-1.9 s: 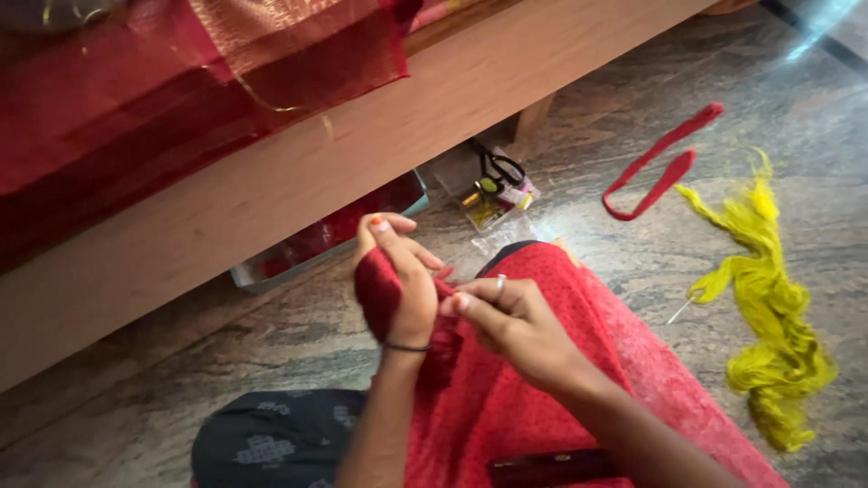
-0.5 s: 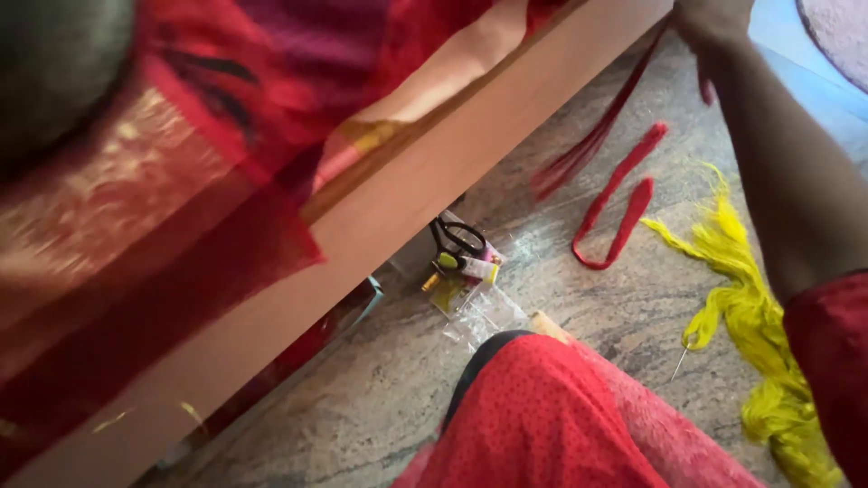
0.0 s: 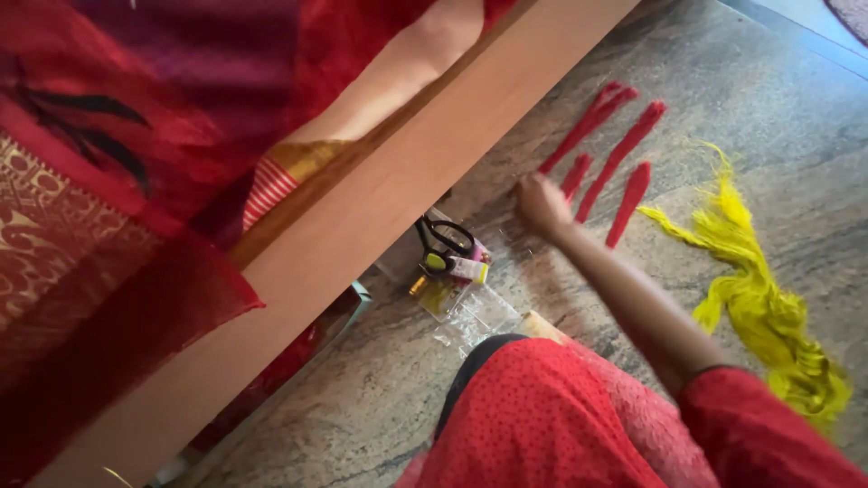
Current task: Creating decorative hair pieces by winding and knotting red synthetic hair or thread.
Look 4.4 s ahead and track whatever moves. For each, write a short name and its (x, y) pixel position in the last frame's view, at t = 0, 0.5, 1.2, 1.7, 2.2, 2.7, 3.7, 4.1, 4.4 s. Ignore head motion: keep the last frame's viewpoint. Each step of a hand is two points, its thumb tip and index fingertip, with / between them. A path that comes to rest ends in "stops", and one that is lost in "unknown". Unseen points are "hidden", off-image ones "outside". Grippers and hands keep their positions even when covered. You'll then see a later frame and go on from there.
thin red thread strand: (570, 142) (519, 190) stops
left hand: (283, 477)/(332, 469) outside outside outside outside outside outside outside outside
right hand: (523, 194)/(526, 192) (522, 265)/(521, 259) outside outside outside outside outside outside outside

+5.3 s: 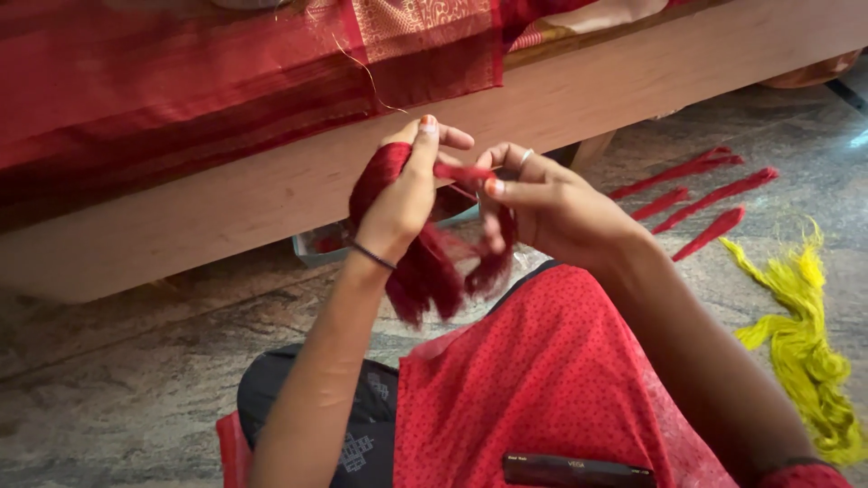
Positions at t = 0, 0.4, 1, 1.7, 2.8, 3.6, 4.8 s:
large red thread bundle: (384, 179) (357, 184) (392, 205) (361, 211) (411, 186) (411, 179) (401, 175)
left hand: (424, 116)/(463, 143) (408, 106)/(430, 135) (442, 145)/(439, 143) (372, 128)/(388, 135) (475, 118)/(487, 142) (465, 108)/(482, 137) (444, 113)/(469, 143)
right hand: (493, 181)/(484, 176) (534, 303)/(525, 310) (447, 213)/(430, 207) (518, 280)/(509, 278) (493, 215)/(490, 211) (491, 207)/(480, 201) (469, 192)/(468, 195)

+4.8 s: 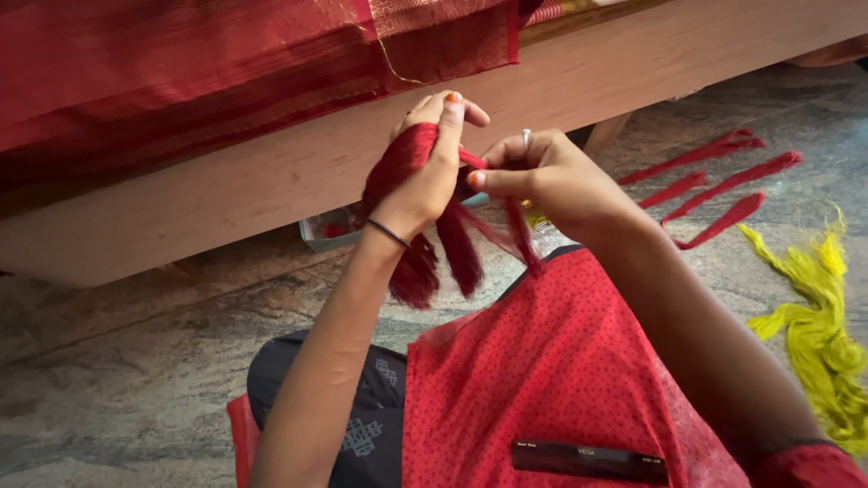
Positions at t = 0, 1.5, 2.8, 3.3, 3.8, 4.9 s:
large red thread bundle: (404, 163) (388, 164) (400, 170) (401, 184) (382, 175) (323, 190)
left hand: (450, 95)/(477, 127) (431, 94)/(466, 123) (455, 92)/(481, 114) (456, 104)/(479, 125) (439, 95)/(463, 113) (317, 93)/(340, 100)

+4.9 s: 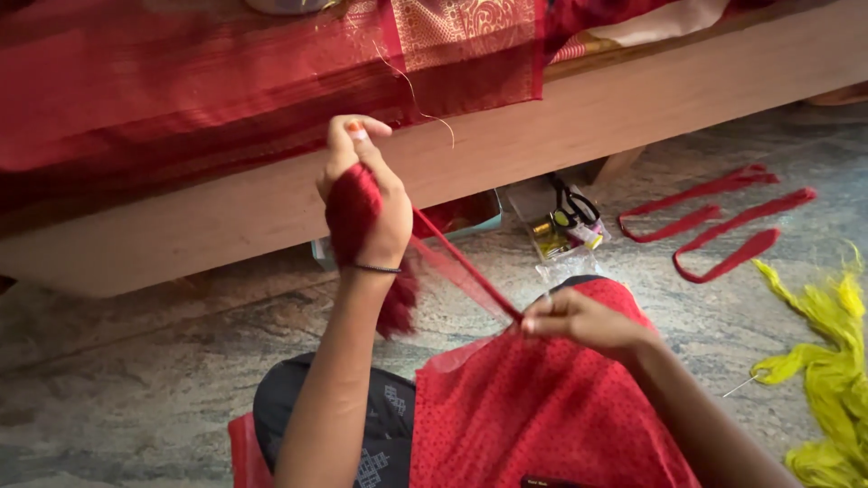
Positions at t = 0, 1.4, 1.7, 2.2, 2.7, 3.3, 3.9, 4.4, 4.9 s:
large red thread bundle: (355, 217) (529, 293) hidden hidden hidden (468, 316) (447, 337) (429, 310) (428, 298)
thin red thread strand: (472, 271) (624, 206) (838, 163) (847, 249) (768, 289) (762, 284) stops
left hand: (355, 124)/(376, 130) (504, 304)/(534, 319) unknown
right hand: (531, 317)/(523, 326) (682, 157)/(683, 156) outside (811, 263)/(817, 264) (707, 325)/(714, 324) (585, 286)/(582, 273) (493, 329)/(488, 307) (512, 347)/(510, 339) (498, 344)/(494, 331)

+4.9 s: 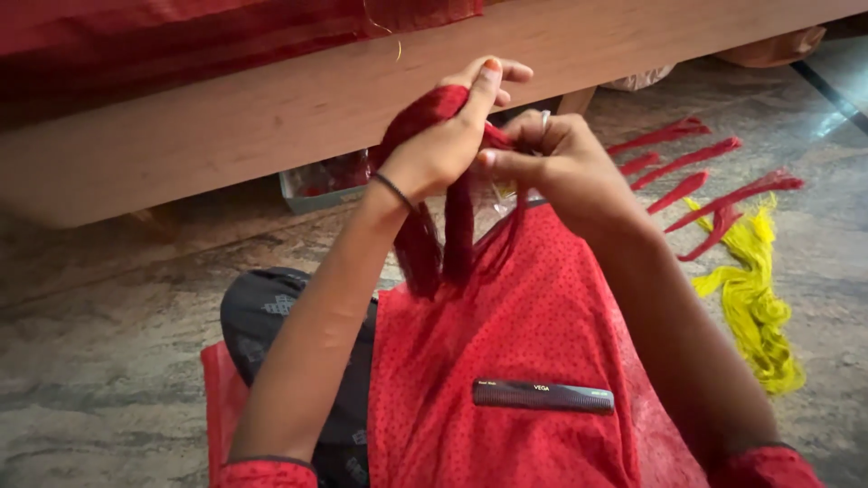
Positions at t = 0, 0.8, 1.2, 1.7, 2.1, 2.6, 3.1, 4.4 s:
large red thread bundle: (423, 122) (453, 71) (476, 102) (447, 95) (407, 88) (406, 61) (403, 75) (409, 81)
left hand: (491, 64)/(524, 78) (517, 5)/(563, 19) outside/(573, 30) outside outside outside/(475, 15) (446, 2)/(467, 24) (451, 23)/(477, 46)
right hand: (489, 156)/(485, 153) (537, 151)/(531, 133) (553, 226)/(558, 219) (506, 235)/(490, 216) (521, 212)/(515, 198) (465, 156)/(475, 148) (513, 151)/(509, 142) (485, 131)/(477, 128)

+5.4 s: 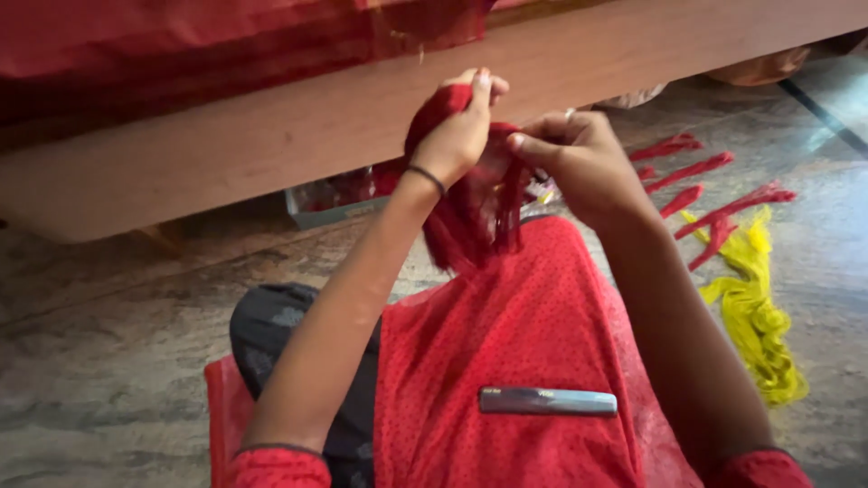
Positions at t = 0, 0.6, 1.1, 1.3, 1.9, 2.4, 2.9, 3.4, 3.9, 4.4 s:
large red thread bundle: (437, 119) (429, 120) (426, 128) (432, 131) (425, 136) (457, 143) (451, 159) (429, 164) (421, 152) (356, 139)
left hand: (482, 74)/(501, 95) (471, 72)/(499, 92) (465, 78)/(487, 101) (472, 82)/(495, 108) (475, 91)/(501, 106) (528, 90)/(551, 116) (470, 48)/(478, 80) (440, 39)/(453, 48) (486, 79)/(495, 82) (362, 63)/(387, 68)
right hand: (513, 142)/(507, 140) (503, 159)/(499, 163) (511, 142)/(498, 145) (491, 153)/(484, 153) (505, 175)/(503, 170) (514, 269)/(490, 261) (494, 333)/(480, 307) (512, 330)/(504, 319) (460, 174)/(442, 169) (483, 201)/(467, 211)

